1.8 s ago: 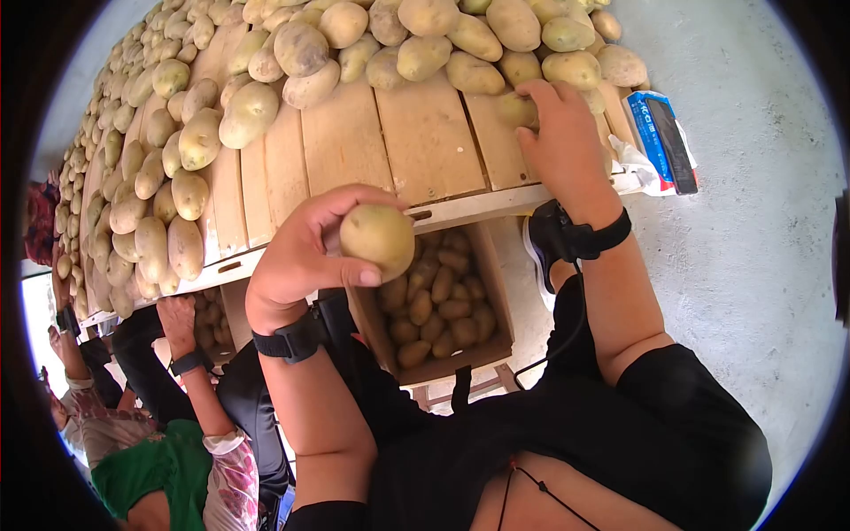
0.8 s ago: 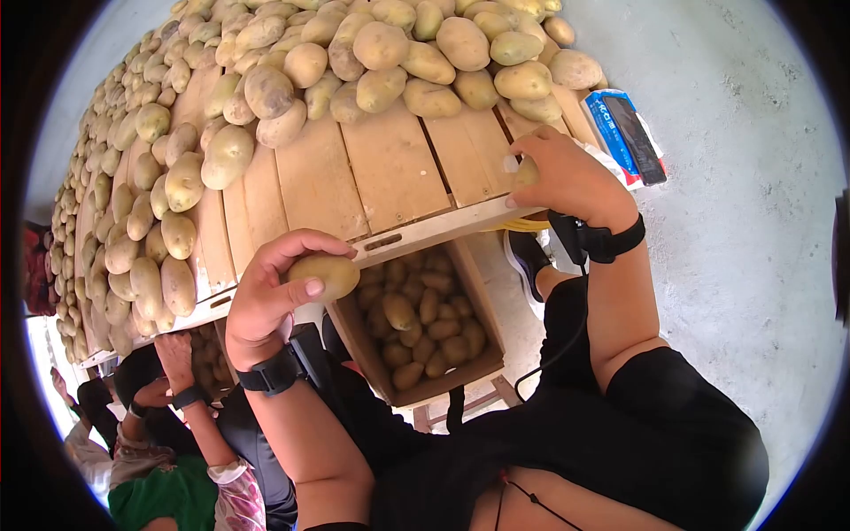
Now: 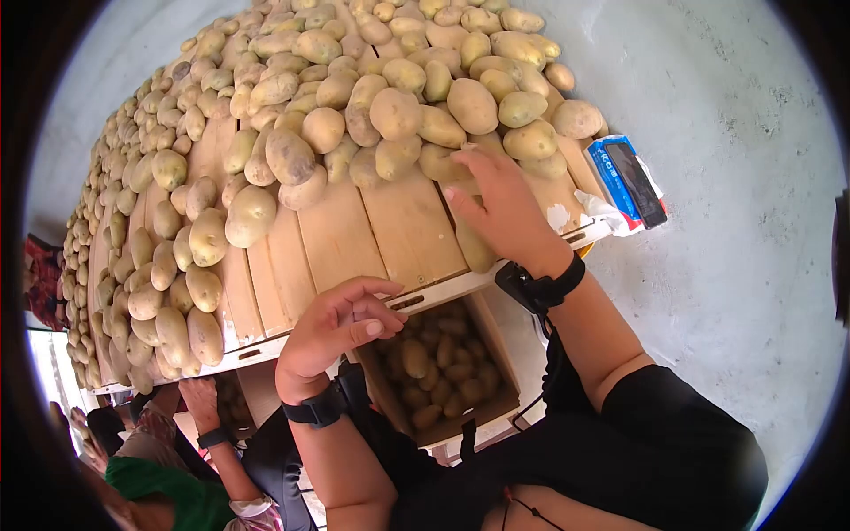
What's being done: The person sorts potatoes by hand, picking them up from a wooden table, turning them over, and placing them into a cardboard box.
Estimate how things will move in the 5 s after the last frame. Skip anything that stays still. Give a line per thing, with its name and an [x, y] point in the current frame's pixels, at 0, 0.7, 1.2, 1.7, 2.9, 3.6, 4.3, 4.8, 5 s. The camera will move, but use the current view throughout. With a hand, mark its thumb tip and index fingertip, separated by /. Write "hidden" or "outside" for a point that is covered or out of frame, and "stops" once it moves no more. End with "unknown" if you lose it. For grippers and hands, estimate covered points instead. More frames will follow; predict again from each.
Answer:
long yellow-green potato: [475, 244] [475, 244] [475, 244] hidden [431, 263] [394, 333] hidden hidden hidden
oblong yellow potato: [444, 163] [443, 165] [427, 199] [425, 235] hidden hidden hidden hidden hidden
flat greenish potato: [522, 109] [522, 109] [522, 109] [522, 109] [522, 109] [522, 109] [512, 111] [422, 208] [377, 334]
left hand: [382, 329]/[396, 291] [387, 306]/[394, 264] [384, 303]/[389, 261] [377, 302]/[376, 258] [380, 284]/[406, 267] [396, 366]/[411, 307] [382, 338]/[396, 302] [357, 279]/[394, 245] [380, 299]/[405, 259]
right hand: [453, 199]/[460, 161] [450, 206]/[458, 163] [443, 224]/[436, 179] [428, 252]/[408, 209] [432, 261]/[423, 218] [528, 152]/[546, 101] [507, 145]/[504, 116] [454, 237]/[441, 226] [452, 239]/[433, 230]

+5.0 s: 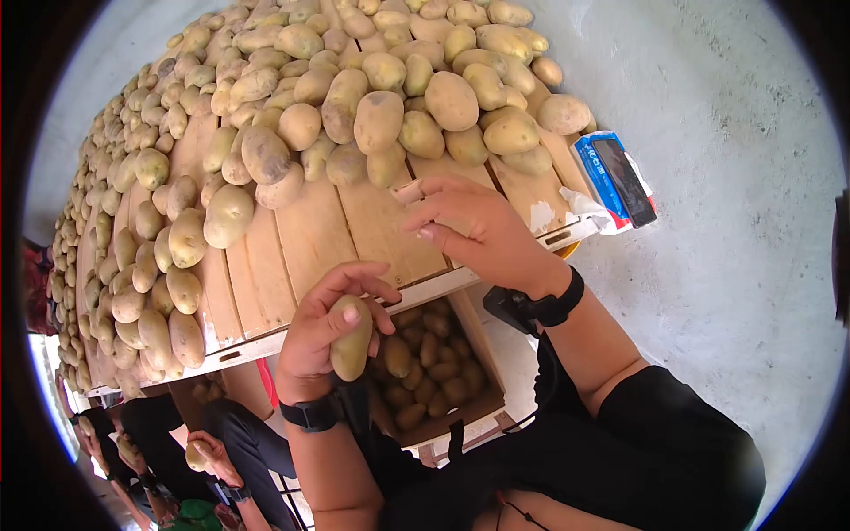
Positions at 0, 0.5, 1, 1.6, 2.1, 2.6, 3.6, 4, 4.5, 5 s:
flat greenish potato: [351, 339] [381, 355] hidden hidden hidden hidden hidden hidden hidden hidden
large tan potato with a dark patch: [379, 121] [379, 121] [379, 121] [370, 123] [330, 249] [343, 347] hidden hidden hidden hidden
oval yellow potato: [385, 165] [385, 165] [385, 165] [385, 165] [385, 165] [385, 165] [324, 278] [323, 295] hidden hidden
tapered yellow potato: [420, 134] [420, 134] [420, 134] [420, 134] [420, 134] [420, 134] [420, 134] [420, 134] [420, 134] [412, 159]
left hand: [350, 304]/[380, 260] [394, 346]/[406, 295] [359, 294]/[374, 243] [347, 265]/[361, 229] [288, 243]/[336, 223] [338, 349]/[359, 296] [291, 255]/[328, 236] [276, 280]/[335, 251] [307, 324]/[355, 279] [322, 302]/[353, 264]
right hand: [428, 239]/[407, 230] [423, 194]/[408, 145] [395, 166]/[382, 104] [379, 157]/[366, 104] [355, 223]/[340, 196] [395, 211]/[381, 167] [375, 285]/[346, 267] [417, 194]/[404, 151] [418, 204]/[410, 172] [424, 195]/[410, 173]

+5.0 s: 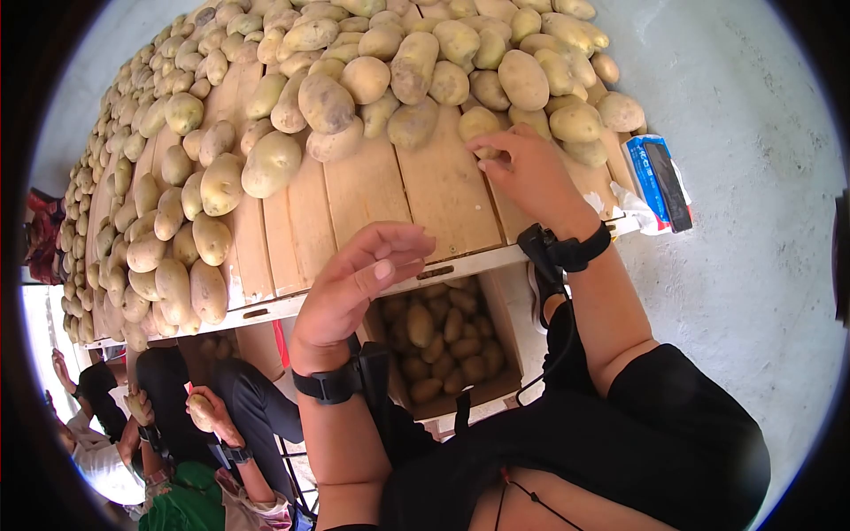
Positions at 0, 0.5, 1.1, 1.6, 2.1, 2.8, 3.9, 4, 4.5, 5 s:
tapered yellow potato: [481, 130] [411, 310] hidden hidden hidden hidden hidden hidden hidden hidden
left hand: [389, 263]/[416, 227] [356, 285]/[406, 254] [306, 362]/[320, 345] [329, 474]/[292, 445] [321, 504]/[269, 480] [345, 471]/[283, 419] [299, 383]/[256, 351] [280, 371]/[234, 345] [305, 310]/[236, 282] [303, 310]/[237, 282]
right hand: [489, 168]/[477, 143] [472, 271]/[445, 275] [509, 400]/[480, 384] [593, 369]/[602, 322] [517, 346]/[514, 286] [572, 350]/[567, 299] [668, 277]/[679, 251] [666, 276]/[675, 251] [668, 277]/[676, 255] [681, 224]/[671, 218]

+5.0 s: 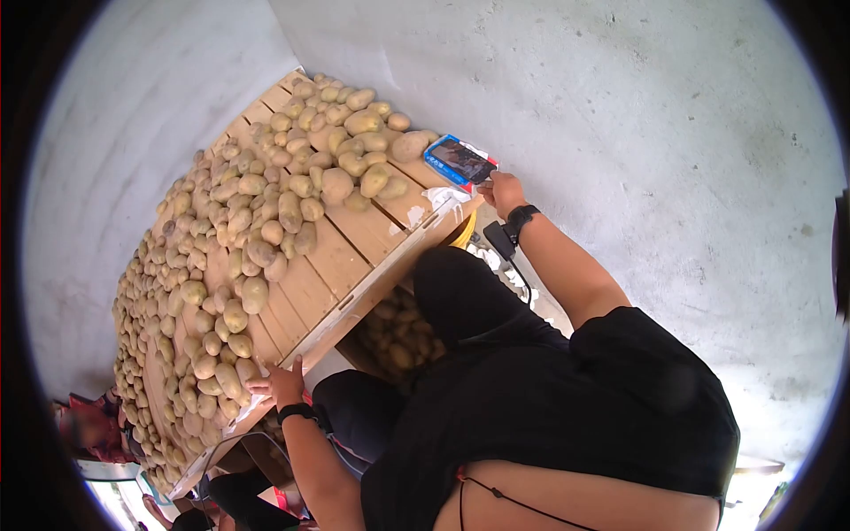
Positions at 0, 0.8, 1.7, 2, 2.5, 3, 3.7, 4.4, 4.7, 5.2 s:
left hand: [301, 360]/[262, 363] [301, 348]/[269, 334] [286, 321]/[259, 320] [285, 323]/[260, 321] unknown
right hand: [491, 172]/[486, 175] [416, 222]/[412, 220] [389, 238]/[375, 224] stops

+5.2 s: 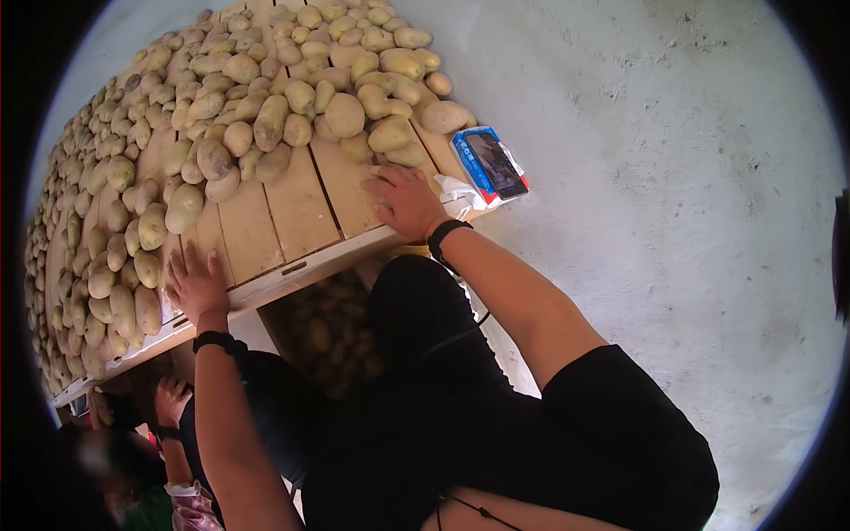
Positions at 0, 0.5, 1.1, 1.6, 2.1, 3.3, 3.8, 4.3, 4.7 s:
left hand: [213, 255]/[186, 245] [239, 297]/[216, 273] [225, 470]/[259, 473] [220, 448]/[251, 449] [233, 432]/[267, 428] [241, 460]/[268, 438] unknown
right hand: [378, 209]/[369, 186] [379, 209]/[369, 187] [461, 292]/[454, 284] [480, 293]/[476, 281] [505, 347]/[499, 324] [415, 288]/[408, 269] unknown

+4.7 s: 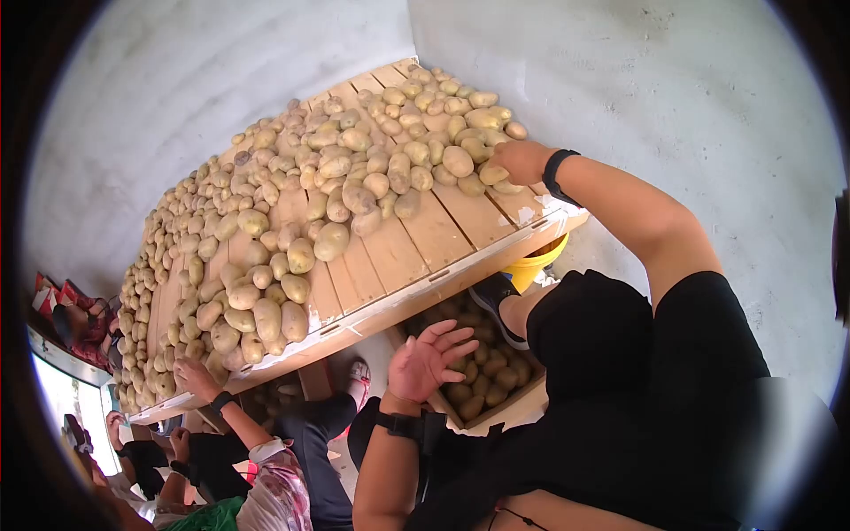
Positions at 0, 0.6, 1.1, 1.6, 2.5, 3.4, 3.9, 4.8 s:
smooth oval yellow potato: [494, 171] [456, 209] [428, 299] [428, 320] [430, 315] [437, 312] [432, 315] [421, 318]
large round tan potato: [457, 161] [457, 161] [457, 161] [455, 159] [455, 164] [481, 280] [489, 277] [473, 259]
left hand: [408, 336]/[453, 322] [425, 321]/[454, 314] [390, 307]/[437, 293] [394, 313]/[433, 301] [400, 322]/[426, 290] [424, 308]/[426, 293] [419, 310]/[428, 300] [386, 305]/[422, 297]
right hand: [510, 175]/[493, 165] [456, 223]/[455, 206] [414, 286]/[432, 315] [440, 193]/[438, 187] [451, 161]/[444, 152] [452, 263]/[449, 279] [465, 267]/[458, 278] [453, 241]/[446, 259]

